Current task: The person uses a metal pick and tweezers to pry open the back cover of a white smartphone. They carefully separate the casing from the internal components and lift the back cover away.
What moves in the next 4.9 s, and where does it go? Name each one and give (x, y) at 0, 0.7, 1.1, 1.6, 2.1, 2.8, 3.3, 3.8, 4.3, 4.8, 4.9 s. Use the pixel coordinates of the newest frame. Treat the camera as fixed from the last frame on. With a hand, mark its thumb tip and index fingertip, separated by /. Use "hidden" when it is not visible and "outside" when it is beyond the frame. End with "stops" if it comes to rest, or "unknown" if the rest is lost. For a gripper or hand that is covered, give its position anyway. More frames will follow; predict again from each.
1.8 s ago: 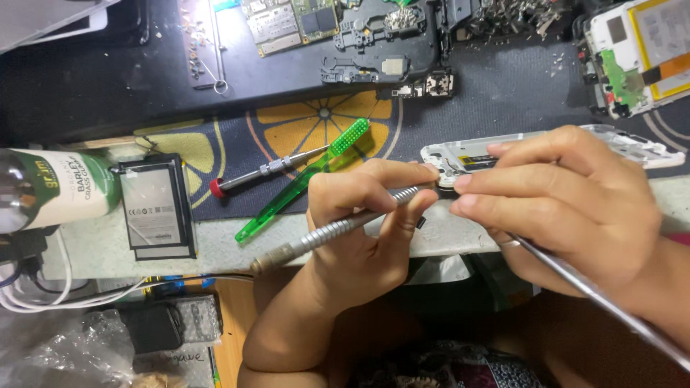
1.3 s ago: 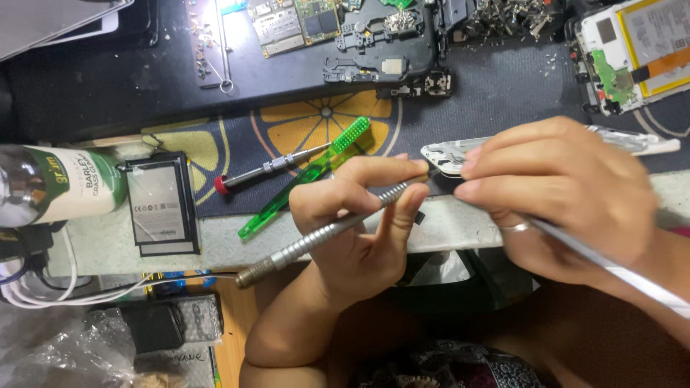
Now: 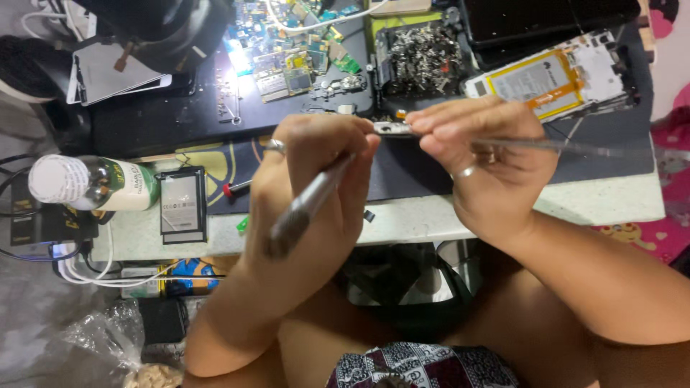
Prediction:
ribbed metal pick: (316, 194) (357, 61) (367, 43) (423, 61) (427, 63) (424, 65) (394, 74) (449, 64) (428, 74) (362, 116) (366, 129)
long metal tweezers: (550, 145) (567, 65) (576, 69) (573, 102) (564, 95) (556, 102) (549, 102) (555, 98) (546, 109) (538, 109) (535, 111)
white smartphone casing: (397, 128) (412, 124) (416, 125) (442, 127) hidden hidden hidden hidden hidden (421, 128) (420, 129)
left hand: (378, 142)/(355, 140) (394, 106)/(372, 76) (404, 93)/(380, 66) (424, 116)/(417, 58) (429, 119)/(419, 61) (423, 116)/(405, 58) (423, 114)/(403, 72) (402, 122)/(408, 72) (404, 123)/(404, 52) (402, 125)/(390, 111) (404, 126)/(390, 123)
right hand: (433, 140)/(454, 132) (445, 95)/(472, 80) (461, 97)/(484, 78) (457, 119)/(485, 104) (444, 119)/(469, 106) (450, 119)/(472, 107) (448, 120)/(472, 103) (435, 117)/(457, 104) (437, 125)/(459, 111) stops

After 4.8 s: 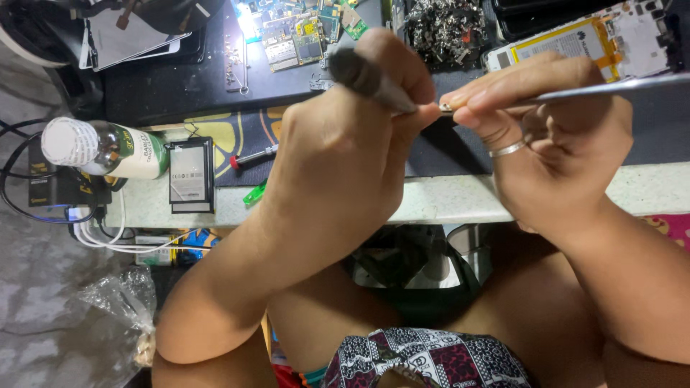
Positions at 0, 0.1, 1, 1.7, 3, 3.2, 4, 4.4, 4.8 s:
ribbed metal pick: (383, 91) (386, 105) (421, 114) (375, 125) (389, 253) (427, 255) (400, 265) (325, 181) (341, 105)
long metal tweezers: (582, 93) (578, 96) (571, 102) (571, 136) (525, 218) (527, 219) (536, 214) (549, 158) (561, 82)
white smartphone casing: (446, 109) (445, 110) hidden hidden (407, 124) (406, 127) (408, 128) (413, 118) (427, 100)
left hand: (426, 104)/(415, 85) (428, 105)/(413, 98) (426, 113)/(415, 97) (432, 128)/(402, 127) (415, 192)/(408, 179) (408, 183)/(417, 173) (416, 185)/(410, 181) (409, 141)/(385, 138) (411, 103)/(385, 102)
right hand: (469, 108)/(496, 92) (468, 110)/(494, 94) (462, 117)/(480, 103) (460, 132)/(469, 125) (431, 175)/(434, 157) (433, 164)/(434, 157) (451, 165)/(436, 157) (449, 140)/(464, 135) (452, 97)/(469, 87)

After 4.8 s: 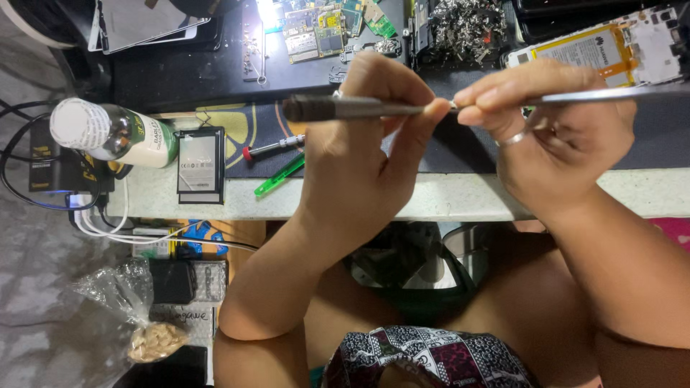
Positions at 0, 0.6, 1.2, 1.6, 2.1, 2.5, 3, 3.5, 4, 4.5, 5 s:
ribbed metal pick: (367, 108) (371, 57) (354, 29) (403, 52) (404, 38) (309, 74) (282, 130) (312, 146) (328, 151) (334, 131) (340, 151)
long metal tweezers: (588, 96) (596, 63) (593, 59) (593, 85) (595, 89) (596, 96) (562, 129) (557, 165) (566, 126) (570, 124) (565, 136)
white smartphone casing: (453, 107) (461, 104) (458, 103) (459, 109) (439, 102) (424, 97) (417, 121) (424, 137) (437, 122) (447, 121) (450, 123)
left hand: (437, 109)/(412, 107) (442, 71)/(417, 66) (443, 67)/(412, 53) (435, 81)/(416, 60) (428, 80)/(417, 59) (396, 95)/(366, 79) (382, 133)/(346, 111) (408, 147)/(373, 133) (426, 136)/(391, 120) (428, 130)/(397, 120) (437, 133)/(403, 126)
right hand: (477, 105)/(493, 96) (486, 87)/(494, 77) (491, 84)/(493, 81) (469, 98)/(487, 98) (463, 95)/(477, 93) (467, 111)/(476, 113) (477, 130)/(483, 123) (453, 140)/(459, 152) (486, 134)/(495, 116) (495, 132)/(506, 125) (493, 138)/(507, 130)

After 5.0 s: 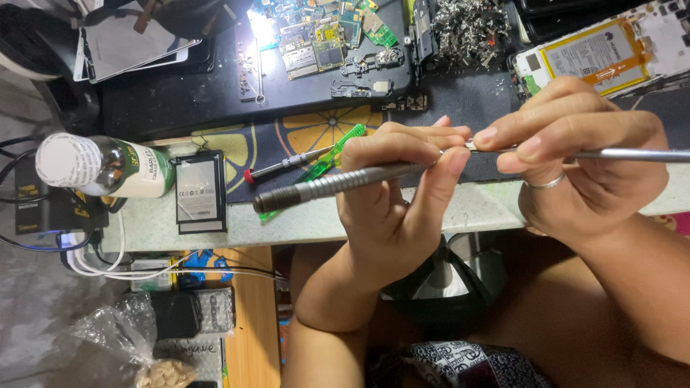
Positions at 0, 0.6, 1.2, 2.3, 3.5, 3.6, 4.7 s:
ribbed metal pick: (354, 180) (361, 175) (392, 203) (378, 211) (376, 214) (377, 213) (379, 200)
long metal tweezers: (604, 154) (612, 138) (618, 112) (602, 108) (594, 106) (595, 105) (599, 94)
white smartphone casing: (472, 144) (480, 141) (489, 128) (477, 127) (471, 133) stops
left hand: (458, 155)/(422, 151) (464, 154)/(428, 149) (473, 162)/(447, 151) (460, 164)/(426, 161) (449, 161)/(425, 155) (447, 160)/(425, 156) (432, 160)/(418, 159)
right hand: (521, 159)/(535, 147) (514, 147)/(527, 147) (536, 130)/(556, 113) (517, 129)/(507, 131) (511, 131)/(505, 135) (512, 129)/(505, 135) (534, 122)/(521, 126)

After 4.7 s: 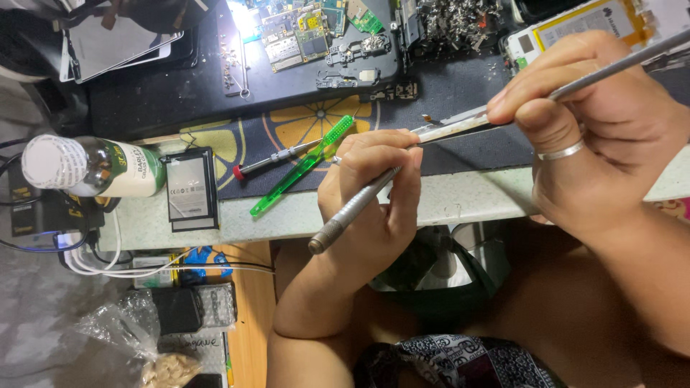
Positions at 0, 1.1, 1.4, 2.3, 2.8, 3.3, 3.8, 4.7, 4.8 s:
ribbed metal pick: (363, 198) (438, 202) (437, 198) (425, 163) (428, 171) (405, 171) (379, 189) (408, 188) (404, 179)
long metal tweezers: (598, 75) (615, 134) (609, 132) (618, 148) (524, 165) (544, 141) (550, 138) (543, 128) (544, 128)
white smartphone casing: (458, 125) (474, 142) (470, 142) (481, 143) (448, 150) (438, 155) (436, 155) (442, 147) (446, 148)
left hand: (419, 153)/(403, 153) (427, 169)/(444, 158) (427, 165)/(443, 157) (445, 160)/(435, 151) (439, 165)/(437, 153) (431, 164)/(423, 158) (423, 167)/(410, 165) (441, 166)/(432, 159) (441, 163)/(430, 156)
right hand: (526, 109)/(514, 113) (512, 144)/(517, 132) (515, 143)/(507, 137) (522, 150)/(531, 139) (451, 170)/(456, 158) (459, 149)/(458, 150) (457, 149)/(460, 148) (456, 142)/(458, 137) (457, 138)/(461, 135)

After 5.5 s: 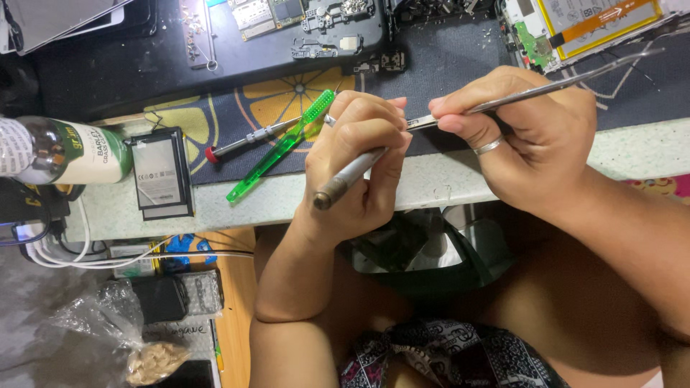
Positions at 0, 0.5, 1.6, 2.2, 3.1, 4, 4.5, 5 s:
ribbed metal pick: (358, 168) (362, 160) (359, 165) (341, 159) (351, 170) (362, 171) (338, 125) (378, 181)
long metal tweezers: (539, 91) (501, 126) (526, 111) (511, 112) (537, 102) (547, 97) (543, 94) (546, 109)
white smartphone casing: (423, 122) (411, 126) (419, 123) (407, 124) (424, 120) stops
left hand: (409, 134)/(398, 131) (413, 137)/(402, 130) (401, 133)/(390, 130) (390, 132)/(381, 130) (400, 134)/(388, 127) (411, 138)/(399, 128) (402, 123)/(387, 114) (413, 142)/(405, 137)
right hand: (444, 111)/(446, 105) (424, 124)/(424, 122) (437, 119)/(442, 108) (419, 116)/(425, 114) (453, 110)/(455, 105) (449, 103)/(452, 106) (445, 106)/(446, 105) (445, 115)/(448, 112)

